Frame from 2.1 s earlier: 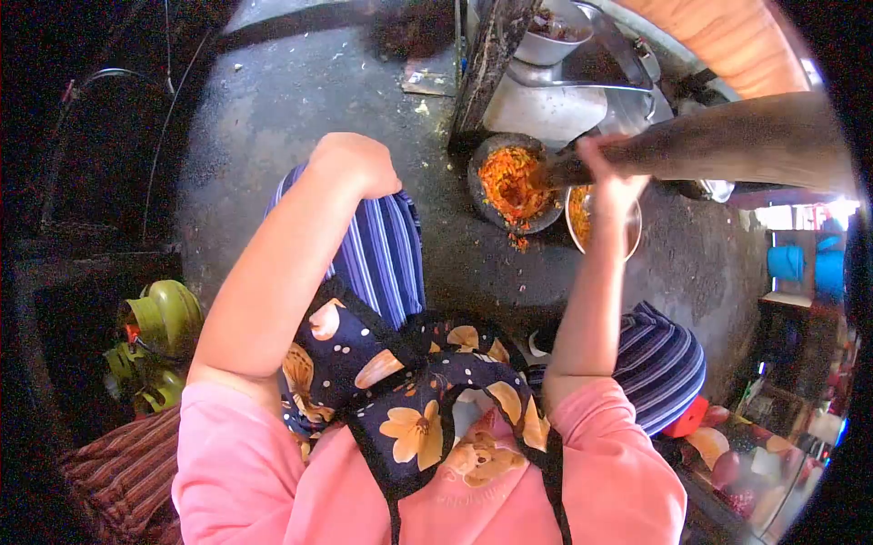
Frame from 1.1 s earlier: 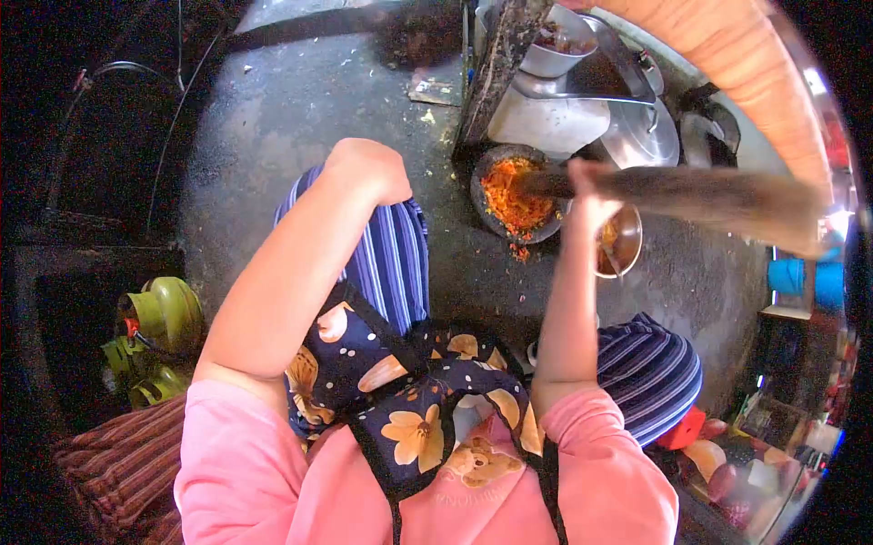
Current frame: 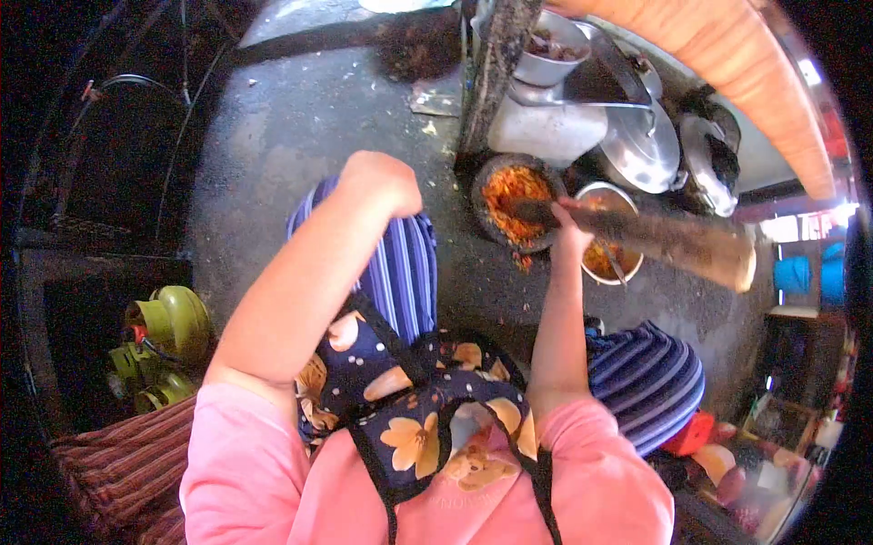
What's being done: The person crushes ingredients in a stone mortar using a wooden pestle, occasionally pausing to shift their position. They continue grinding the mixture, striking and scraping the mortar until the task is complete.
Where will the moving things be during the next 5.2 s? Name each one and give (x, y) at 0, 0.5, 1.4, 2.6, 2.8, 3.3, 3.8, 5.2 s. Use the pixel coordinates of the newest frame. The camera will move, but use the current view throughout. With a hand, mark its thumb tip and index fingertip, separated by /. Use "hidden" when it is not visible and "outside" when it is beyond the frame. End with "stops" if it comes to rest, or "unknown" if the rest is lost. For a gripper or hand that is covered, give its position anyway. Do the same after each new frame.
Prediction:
long wooden pestle: (636, 232) (634, 228) (666, 188) (641, 190) (663, 181) (647, 179) (676, 167) (704, 187)
left hand: (396, 197)/(390, 194) (402, 201)/(392, 196) (399, 199)/(390, 195) (445, 378)/(481, 338) (480, 392)/(509, 352) (564, 457)/(594, 411) (376, 341)/(394, 280) (391, 224)/(384, 191)
right hand: (558, 200)/(570, 197) (562, 199)/(580, 195) (585, 183)/(596, 179) (560, 173)/(574, 173) (559, 169)/(577, 166) (549, 176)/(566, 170) (574, 173)/(591, 171) (626, 165)/(638, 169)

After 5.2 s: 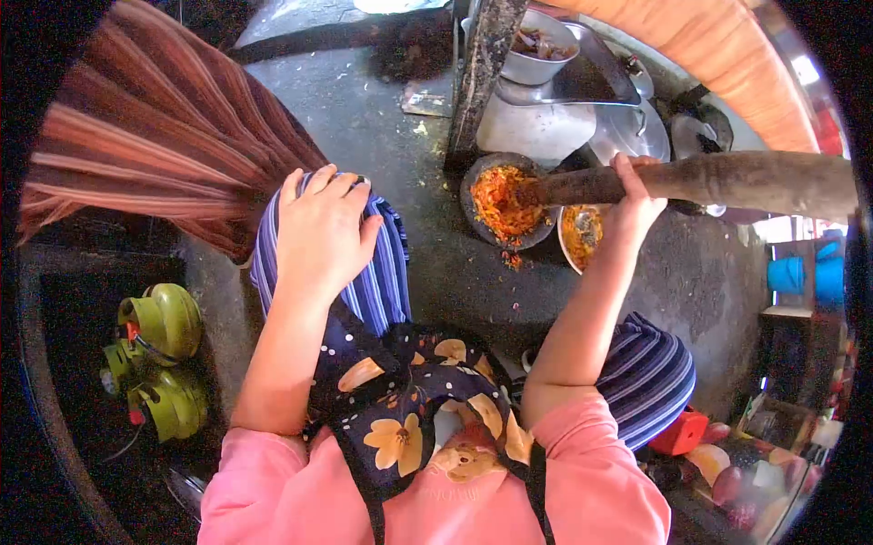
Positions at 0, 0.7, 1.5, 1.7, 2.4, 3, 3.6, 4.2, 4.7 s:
long wooden pestle: (689, 180) (630, 214) (686, 181) (625, 209) (667, 161) (671, 153) (598, 189) (590, 218) (590, 185)
left hand: (373, 217)/(367, 185) (376, 221)/(369, 191) (373, 218)/(366, 190) (380, 221)/(371, 195) (371, 220)/(364, 193) (374, 216)/(366, 191) (395, 226)/(389, 194) (404, 232)/(392, 204) (407, 234)/(396, 206)
right hand: (610, 159)/(622, 163) (549, 193)/(564, 192) (605, 166)/(622, 168) (534, 195)/(553, 188) (562, 163)/(582, 163) (560, 158)/(579, 159) (548, 181)/(567, 177) (533, 189)/(549, 185) (531, 190)/(548, 184)

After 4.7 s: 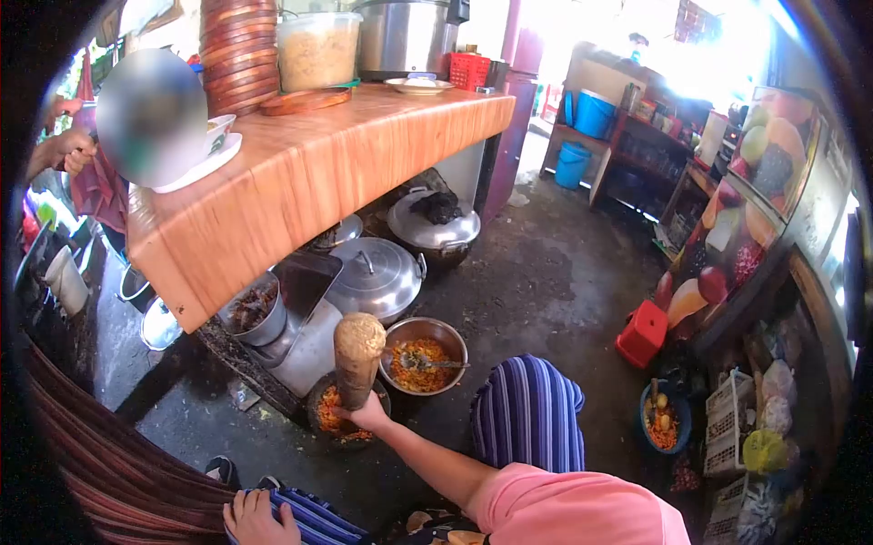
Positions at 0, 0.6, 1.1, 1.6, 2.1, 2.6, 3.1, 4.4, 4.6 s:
long wooden pestle: (356, 364) (346, 335) (365, 336) (362, 329) (336, 312) (393, 289) (385, 305) (401, 347) (380, 310)
right hand: (331, 408)/(338, 391) (334, 392)/(344, 379) (334, 386)/(341, 373) (331, 388)/(341, 383) (329, 387)/(338, 376) (336, 373)/(346, 365) (336, 366)/(346, 358) (349, 397)/(357, 388) (333, 367)/(342, 359)

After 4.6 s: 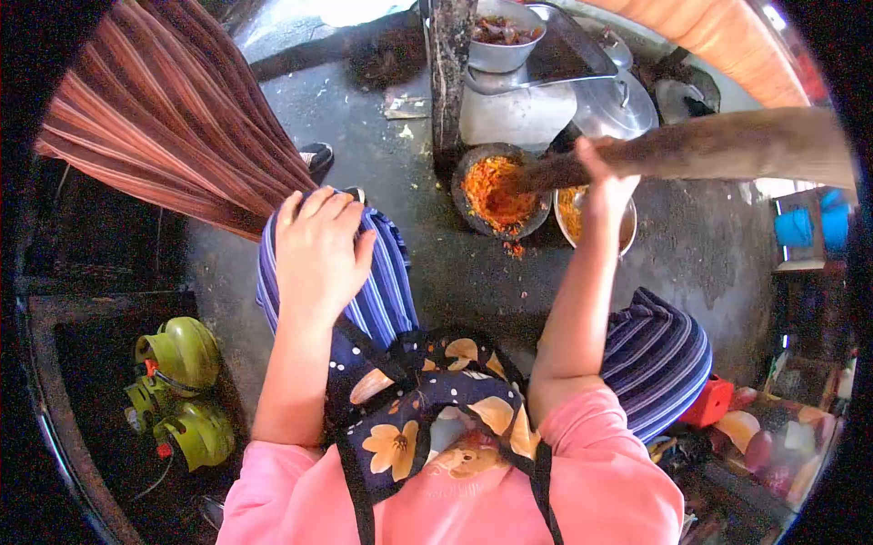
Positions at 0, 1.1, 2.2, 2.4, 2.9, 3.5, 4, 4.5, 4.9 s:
long wooden pestle: (679, 151) (665, 167) (622, 204) (691, 148) (627, 102) (583, 167) (578, 173) (574, 164) (625, 180)
left hand: (368, 231)/(357, 207) (371, 229)/(361, 206) (394, 233)/(383, 203) (396, 240)/(389, 209) (399, 237)/(387, 207) (388, 248)/(376, 218) (383, 255)/(373, 225) (386, 249)/(375, 219) (370, 240)/(363, 213)
right hand: (577, 145)/(592, 148) (536, 158)/(550, 157) (539, 178)/(550, 181) (578, 150)/(590, 157) (559, 151)/(575, 144) (530, 181)/(543, 182) (530, 191)/(546, 183) (530, 184)/(546, 178) (536, 179)/(548, 181)

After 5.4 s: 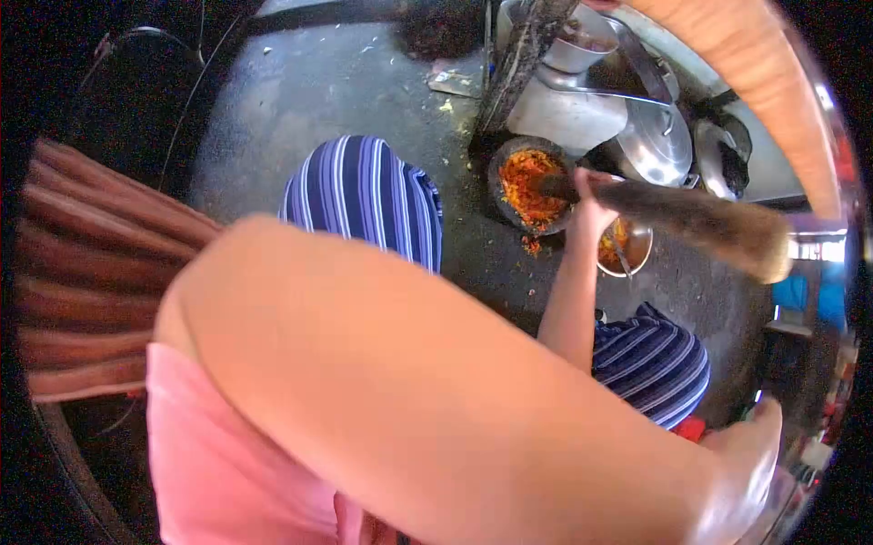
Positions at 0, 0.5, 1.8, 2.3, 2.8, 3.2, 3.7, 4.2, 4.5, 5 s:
long wooden pestle: (666, 211) (688, 203) (650, 211) (654, 218) (656, 215) (666, 192) (674, 174) (653, 164) (694, 168) (706, 171)
left hand: (641, 440)/(675, 413) (631, 436)/(658, 402) (407, 162)/(386, 147) (417, 161)/(393, 145) (417, 164)/(395, 147) (415, 160)/(393, 142) (512, 428)/(588, 397) (526, 391)/(580, 377) (510, 423)/(567, 418) (354, 295)/(363, 259)
right hand: (579, 170)/(593, 171) (591, 164)/(605, 168) (568, 169)/(581, 170) (578, 173)/(598, 172) (585, 177)/(605, 177) (605, 168)/(618, 172) (590, 171)/(603, 171) (580, 164)/(596, 162) (608, 148)/(627, 149) (623, 140)/(643, 145)

